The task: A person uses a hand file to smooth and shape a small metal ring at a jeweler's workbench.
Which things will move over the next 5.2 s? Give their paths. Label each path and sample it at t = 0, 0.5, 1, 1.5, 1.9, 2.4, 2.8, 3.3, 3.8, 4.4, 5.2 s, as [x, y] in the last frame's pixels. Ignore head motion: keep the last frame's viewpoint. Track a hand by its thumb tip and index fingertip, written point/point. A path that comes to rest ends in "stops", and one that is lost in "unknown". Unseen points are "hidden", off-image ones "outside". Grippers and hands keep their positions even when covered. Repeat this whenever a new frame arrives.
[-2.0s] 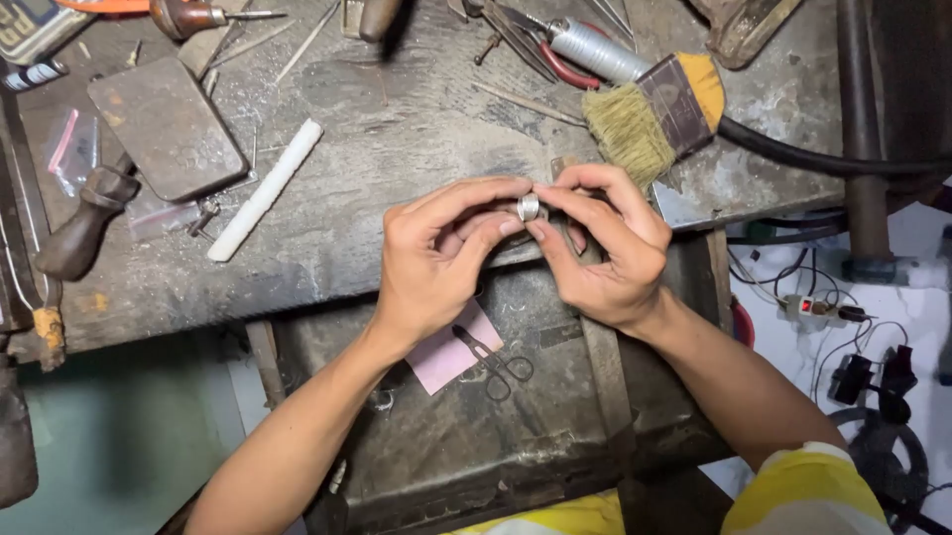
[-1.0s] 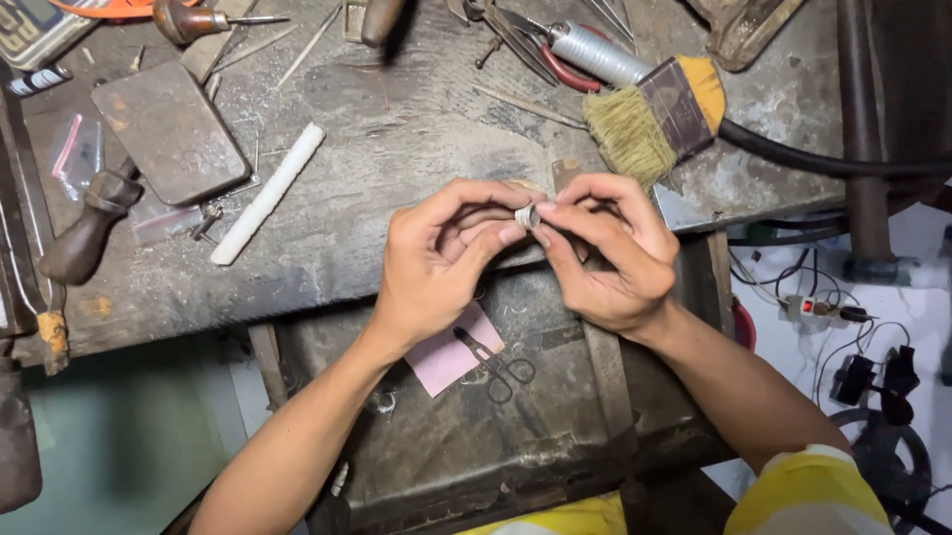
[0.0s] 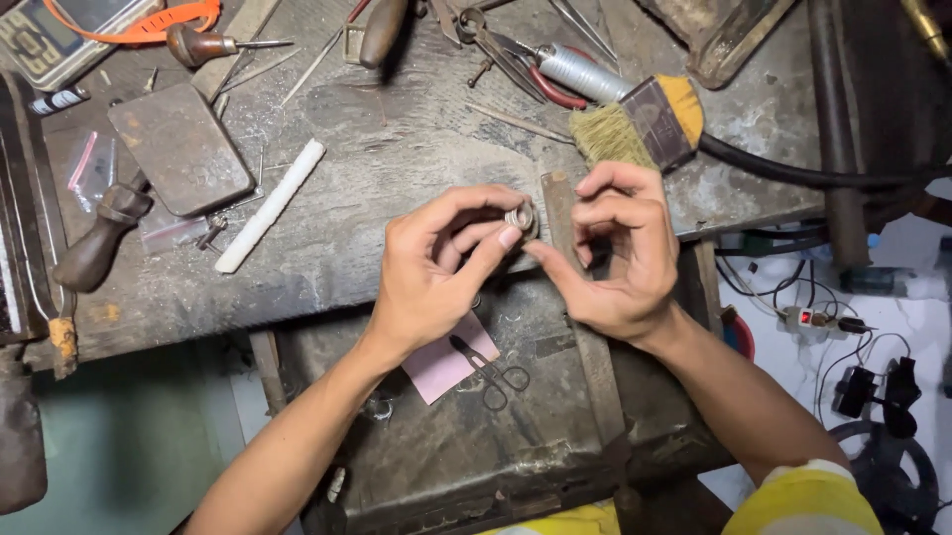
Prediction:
small silver ring: [521, 218] [535, 192] [539, 197] [532, 197] [534, 197] [536, 196] [538, 195] hidden hidden hidden [538, 199]
long flat metal hand file: [593, 354] [593, 354] [604, 325] [588, 346] [580, 296] [531, 144] [584, 219] [582, 290] [538, 129] [583, 297] [593, 290]
left hand: [515, 231]/[518, 199] [527, 206]/[534, 167] [528, 205]/[526, 194] [526, 207]/[519, 209] [525, 207]/[504, 215] [525, 205]/[502, 215] [526, 209]/[509, 212] [523, 209]/[505, 218] [526, 210]/[522, 215] [528, 209]/[508, 220] [528, 210]/[512, 220]
right hand: [536, 236]/[581, 219] [585, 388]/[621, 336] [610, 405]/[622, 363] [606, 425]/[606, 388] [592, 383]/[593, 339] [554, 264]/[559, 214] [598, 339]/[606, 296] [590, 381]/[594, 339] [549, 244]/[553, 193] [588, 387]/[596, 346] [599, 387]/[609, 347]

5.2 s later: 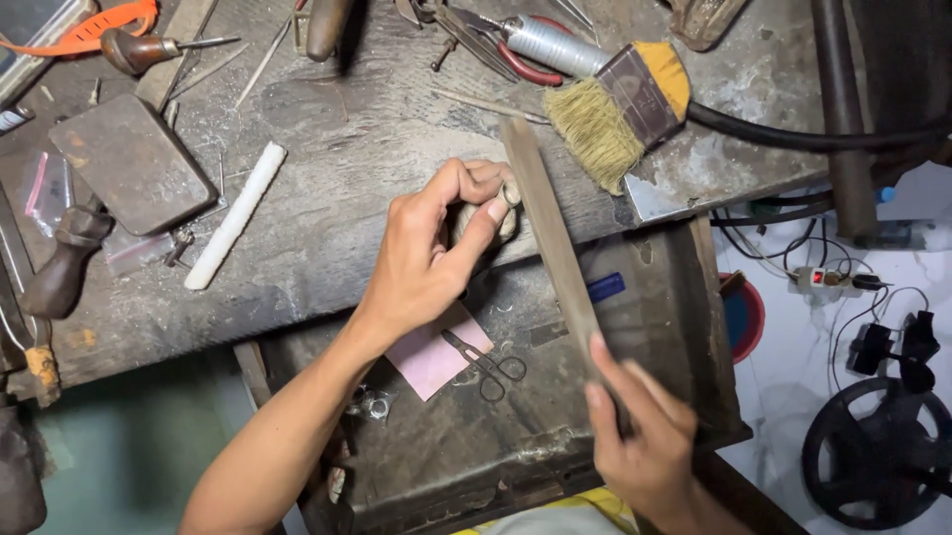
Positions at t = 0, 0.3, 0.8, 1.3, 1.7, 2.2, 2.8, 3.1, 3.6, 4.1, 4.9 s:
long flat metal hand file: [571, 290] [561, 298] [500, 128] [561, 305] [493, 123] [573, 333] [495, 115] [565, 279] [513, 163] [570, 281] [515, 135]
right hand: [590, 383]/[598, 342] [581, 385]/[584, 342] [530, 244]/[534, 192] [583, 393]/[583, 351] [524, 229]/[520, 182] [590, 414]/[593, 375] [524, 222]/[523, 173] [583, 371]/[591, 330] [533, 268]/[537, 222] [586, 375]/[596, 335] [542, 239]/[542, 192]

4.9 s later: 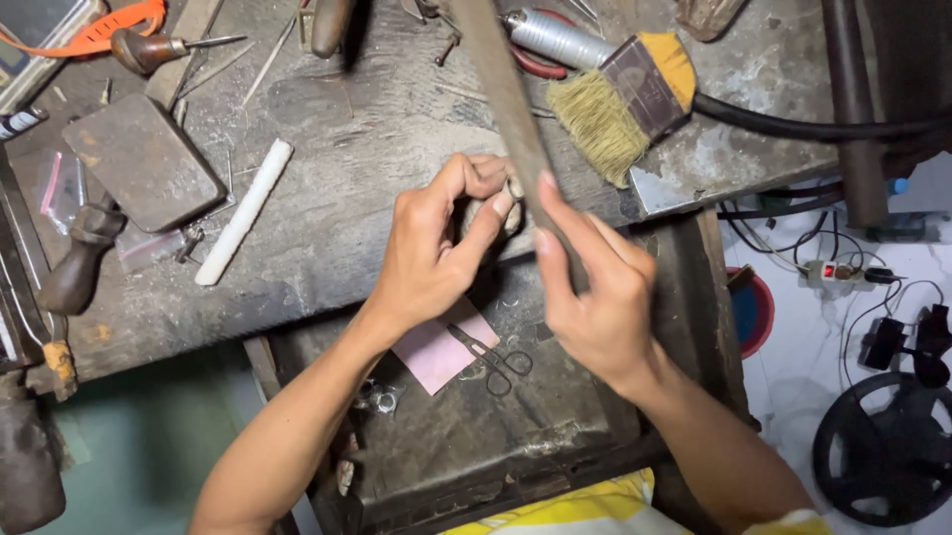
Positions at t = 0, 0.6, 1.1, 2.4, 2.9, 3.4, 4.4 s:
small silver ring: [513, 186] [513, 185] [514, 184] hidden [517, 187] [483, 185] [458, 290]
long flat metal hand file: [518, 126] [535, 216] [559, 212] [569, 305] [541, 161] [583, 315] [575, 336]
wide paintbrush with yellow handle: [625, 103] [625, 103] [625, 103] [625, 103] [625, 103] [625, 103] [616, 278]
left hand: [506, 196]/[488, 210] [500, 197]/[483, 210] [500, 199]/[481, 211] [501, 197]/[478, 209] [507, 197]/[483, 210] [472, 198]/[459, 201] [461, 300]/[442, 269]
right hand: [545, 230]/[544, 182] [557, 312]/[561, 269] [579, 313]/[587, 271] [588, 392]/[595, 354] [558, 266]/[566, 218] [600, 344]/[638, 291] [584, 300]/[690, 261]

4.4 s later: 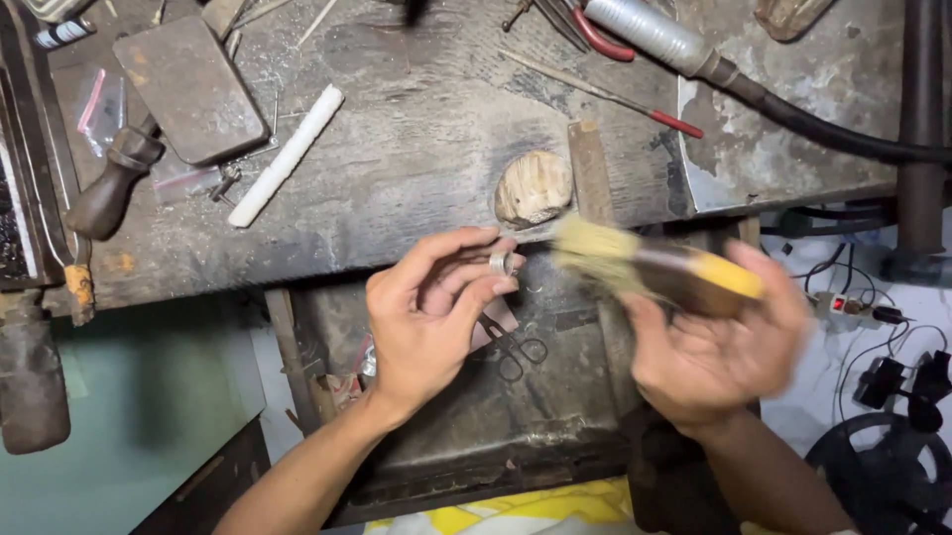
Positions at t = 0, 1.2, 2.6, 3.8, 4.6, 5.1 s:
small silver ring: [501, 263] [502, 311] [561, 168] [554, 177] stops
wide paintbrush with yellow handle: [665, 270] [572, 301] [729, 48] stops
left hand: [503, 273]/[488, 239] [494, 317]/[505, 315] [554, 187]/[559, 148] [543, 190]/[545, 161] [539, 186]/[552, 159] [539, 197]/[545, 164]
right hand: [627, 290]/[749, 260] [575, 316]/[623, 284] [565, 177]/[580, 166] [561, 181]/[567, 155] [558, 191]/[574, 172] [558, 194]/[568, 157]

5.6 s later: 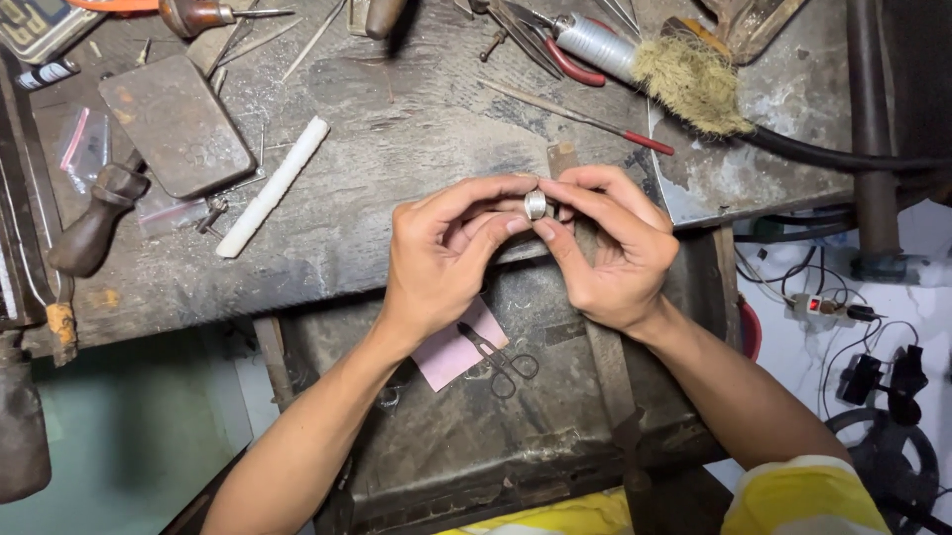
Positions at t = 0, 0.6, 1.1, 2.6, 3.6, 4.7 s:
small silver ring: [535, 205] [537, 198] [557, 176] hidden hidden hidden
long flat metal hand file: [604, 337] [604, 337] [606, 320] [562, 159] [579, 248] [570, 199]
left hand: [523, 218]/[528, 186] [535, 216]/[532, 181] [550, 187]/[553, 168] [545, 195]/[523, 203] [545, 195]/[515, 204] [547, 195]/[526, 205]
right hand: [541, 215]/[548, 181] [556, 226]/[571, 191] [591, 387]/[626, 341] [573, 265]/[580, 220] [585, 341]/[594, 297] [574, 303]/[587, 262]

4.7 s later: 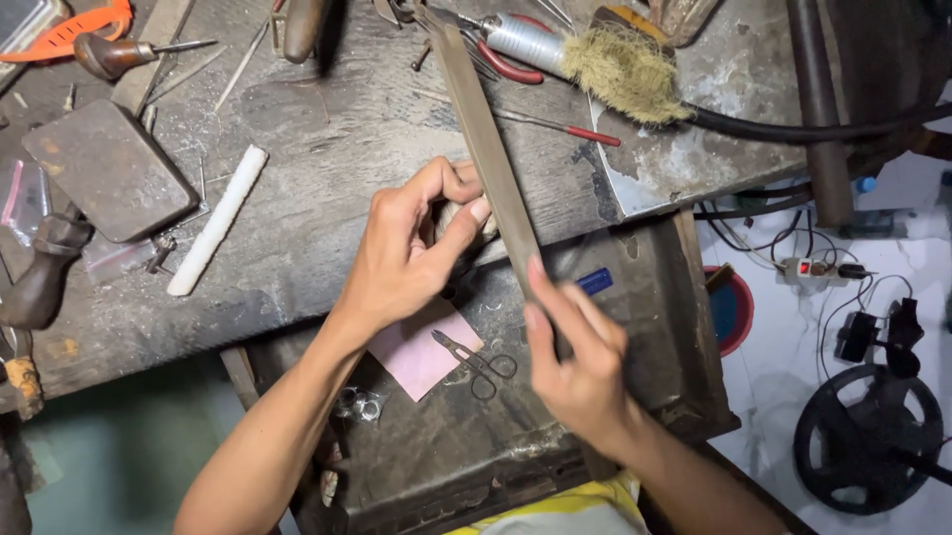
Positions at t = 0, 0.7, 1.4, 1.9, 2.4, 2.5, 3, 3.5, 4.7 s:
long flat metal hand file: [506, 205] [546, 334] [531, 185] [520, 241] [540, 202] [551, 276] [502, 197] [548, 279] [542, 333]
right hand: [528, 307]/[535, 265] [562, 411]/[565, 378] [550, 284]/[554, 243] [539, 330]/[544, 289] [556, 299]/[564, 257] [568, 365]/[577, 325] [527, 298]/[523, 262] [561, 365]/[573, 326] [557, 412]/[564, 379]

